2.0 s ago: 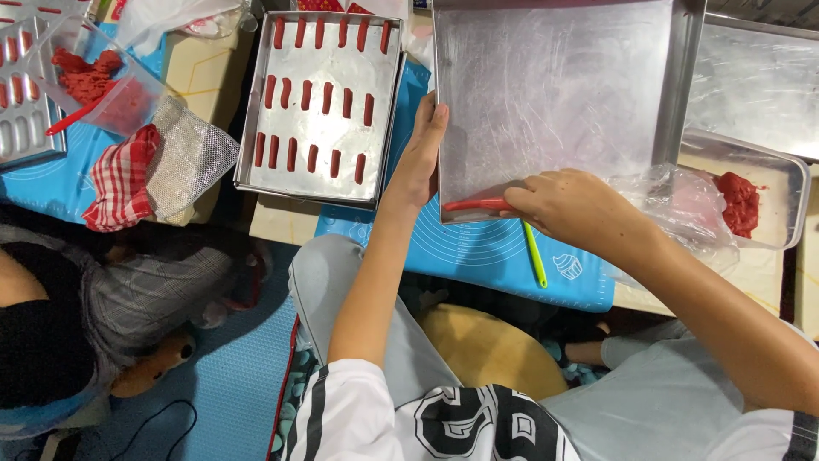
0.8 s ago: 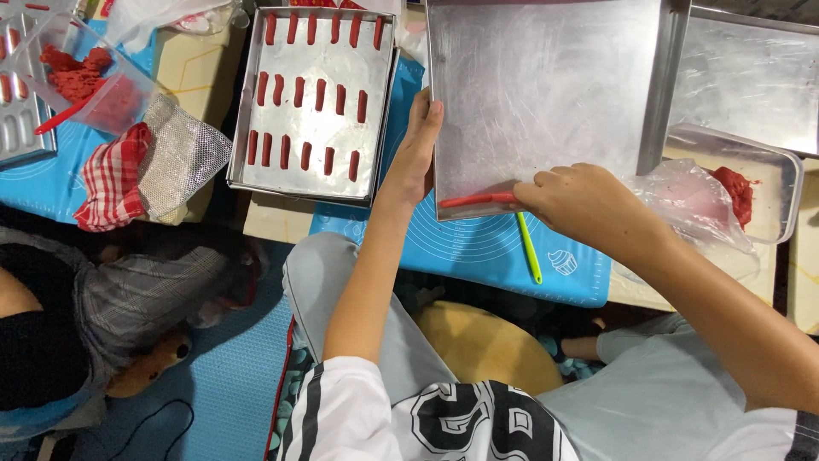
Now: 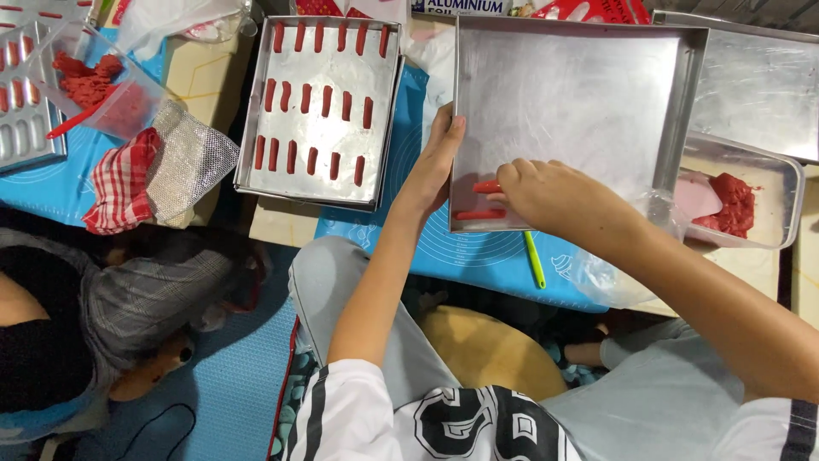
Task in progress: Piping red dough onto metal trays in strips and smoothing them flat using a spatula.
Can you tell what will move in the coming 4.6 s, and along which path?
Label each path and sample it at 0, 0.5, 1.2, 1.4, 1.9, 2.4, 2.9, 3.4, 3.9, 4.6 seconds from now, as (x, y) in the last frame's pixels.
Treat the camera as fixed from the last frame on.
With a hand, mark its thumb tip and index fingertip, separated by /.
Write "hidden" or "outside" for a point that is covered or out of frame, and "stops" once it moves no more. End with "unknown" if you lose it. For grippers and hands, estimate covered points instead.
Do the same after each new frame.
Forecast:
square metal baking tray: (572, 122) (576, 127) (575, 127) (574, 127) (571, 124) (568, 124) (567, 121) (565, 120) (563, 121) (526, 177)
clear piping bag of red dough: (586, 218) (582, 219) (583, 218) (583, 217) (585, 214) (592, 213) (596, 211) (600, 208) (605, 211) (629, 255)
left hand: (459, 119)/(470, 103) (466, 121)/(476, 103) (467, 121)/(474, 102) (465, 120)/(473, 101) (462, 120)/(467, 99) (458, 117)/(466, 98) (454, 116)/(462, 98) (453, 118)/(459, 98) (454, 119)/(462, 101) (451, 143)/(452, 139)
right hand: (498, 201)/(515, 180) (483, 206)/(500, 183) (493, 207)/(495, 182) (499, 209)/(497, 182) (507, 201)/(497, 182) (523, 192)/(500, 187) (543, 187)/(508, 186) (551, 185)/(517, 185) (538, 182)/(525, 186) (615, 194)/(638, 197)

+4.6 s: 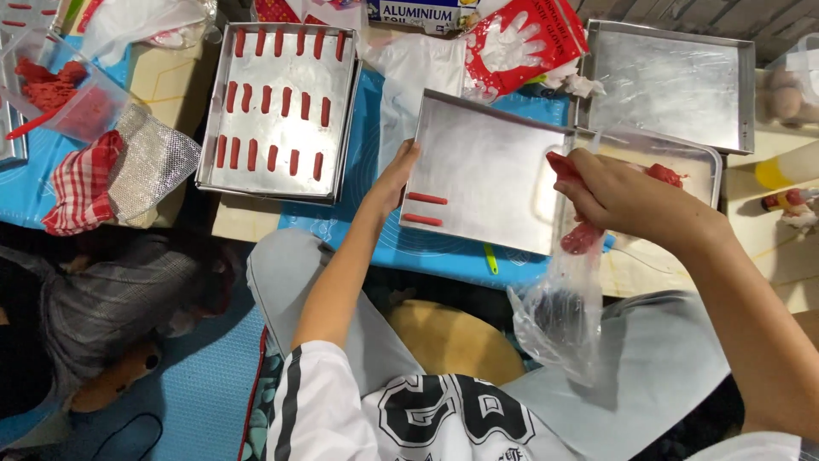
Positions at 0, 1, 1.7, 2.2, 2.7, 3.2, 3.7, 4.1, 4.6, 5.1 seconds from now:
square metal baking tray: (488, 174) (502, 185) stops
clear piping bag of red dough: (578, 241) (505, 248) (502, 247) (499, 252) (499, 252) (491, 250) (502, 259) (524, 243) (554, 242) (547, 253)
left hand: (415, 144)/(419, 140) (513, 246)/(517, 238) (523, 225)/(515, 220) (503, 227)/(514, 246) (503, 226)/(518, 236) (496, 216)/(511, 237) (510, 234)/(513, 254) (507, 230)/(522, 238) (511, 238)/(529, 243) (503, 216)/(513, 220)
right hand: (563, 184)/(584, 186) (544, 201)/(511, 200) (517, 211)/(508, 224) (524, 230)/(495, 222) (514, 217)/(496, 222) (517, 216)/(513, 239) (508, 219)/(487, 235) (558, 208)/(520, 195) (557, 211)/(563, 208) (555, 213)/(558, 216)

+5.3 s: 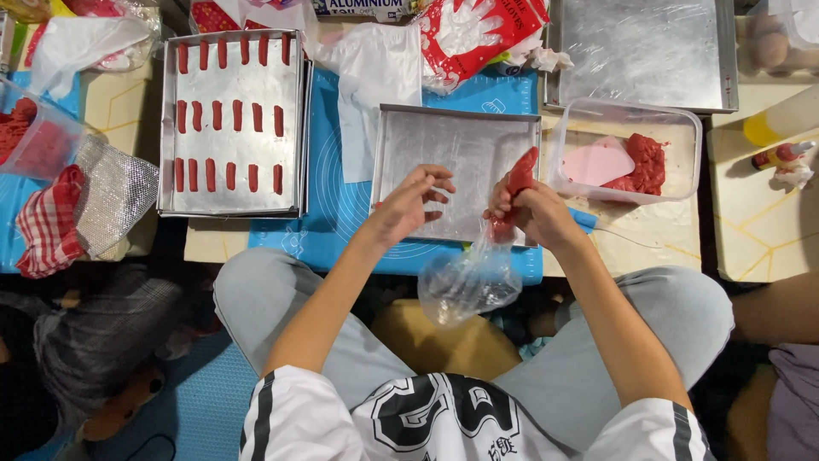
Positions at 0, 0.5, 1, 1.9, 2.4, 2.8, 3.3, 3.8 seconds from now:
square metal baking tray: (458, 174) (458, 174) (458, 172) (452, 167) (439, 168) stops
clear piping bag of red dough: (499, 230) (498, 227) (509, 186) (459, 176) (466, 186) (472, 182) stops
left hand: (434, 175)/(449, 174) (383, 154)/(387, 139) (365, 193)/(370, 178) (363, 209)/(365, 173) (370, 175)/(377, 169) (339, 130)/(350, 158) (379, 162)/(383, 166) (369, 141)/(379, 164)
right hand: (514, 201)/(507, 197) (511, 203)/(500, 198) (483, 158)/(480, 167) (382, 181)/(414, 176) (397, 178)/(423, 171) (409, 171)/(434, 167) stops

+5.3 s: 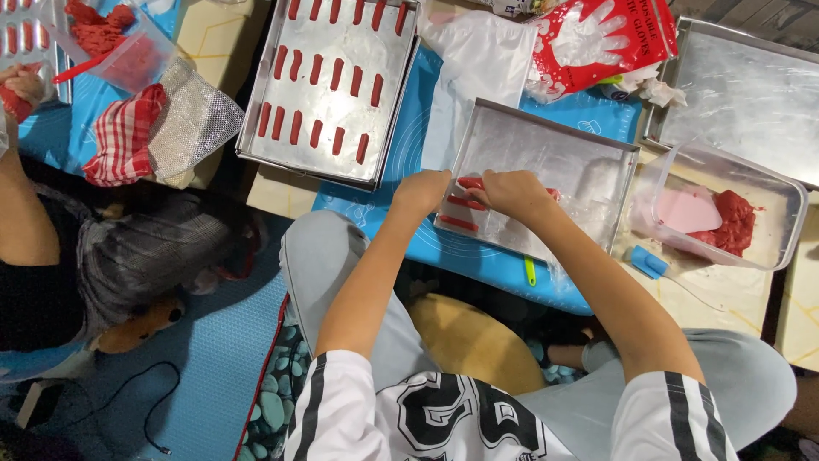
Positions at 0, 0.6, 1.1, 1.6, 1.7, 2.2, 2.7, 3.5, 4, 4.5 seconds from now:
clear piping bag of red dough: (544, 200) (542, 196) (543, 194) (546, 192) (546, 193) (551, 193) (556, 192) (564, 191) (568, 190) (575, 203)
left hand: (433, 205)/(441, 184) (432, 197)/(449, 154) (431, 204)/(452, 158) (430, 203)/(450, 154) (430, 202)/(451, 154) (430, 203)/(451, 154) (429, 200)/(450, 152) (430, 202)/(452, 154) (437, 187)/(448, 166) (437, 198)/(458, 149)
right hand: (467, 188)/(494, 189) (465, 184)/(492, 184) (465, 184)/(491, 183) (467, 185)/(493, 183) (468, 184)/(494, 183) (476, 184)/(498, 183) (480, 184)/(503, 183) (489, 185)/(508, 184) (489, 186)/(512, 189) (519, 184)/(532, 179)

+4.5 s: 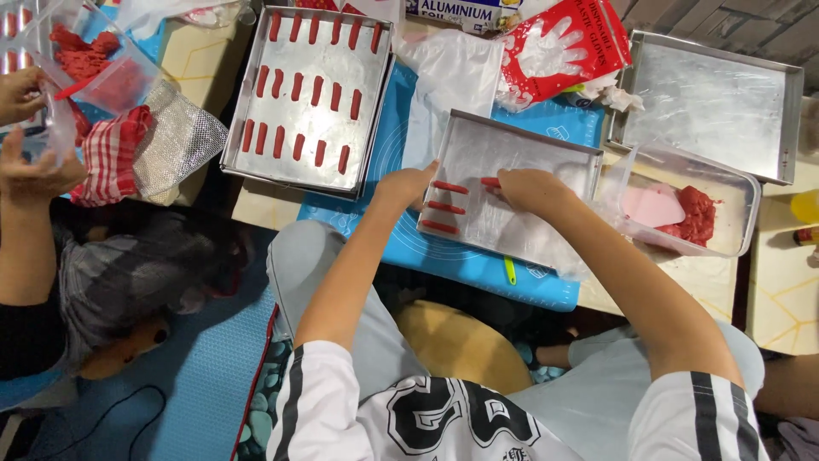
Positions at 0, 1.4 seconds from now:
clear piping bag of red dough: (548, 205) (522, 175)
right hand: (494, 190)/(506, 185) (450, 168)/(473, 167)

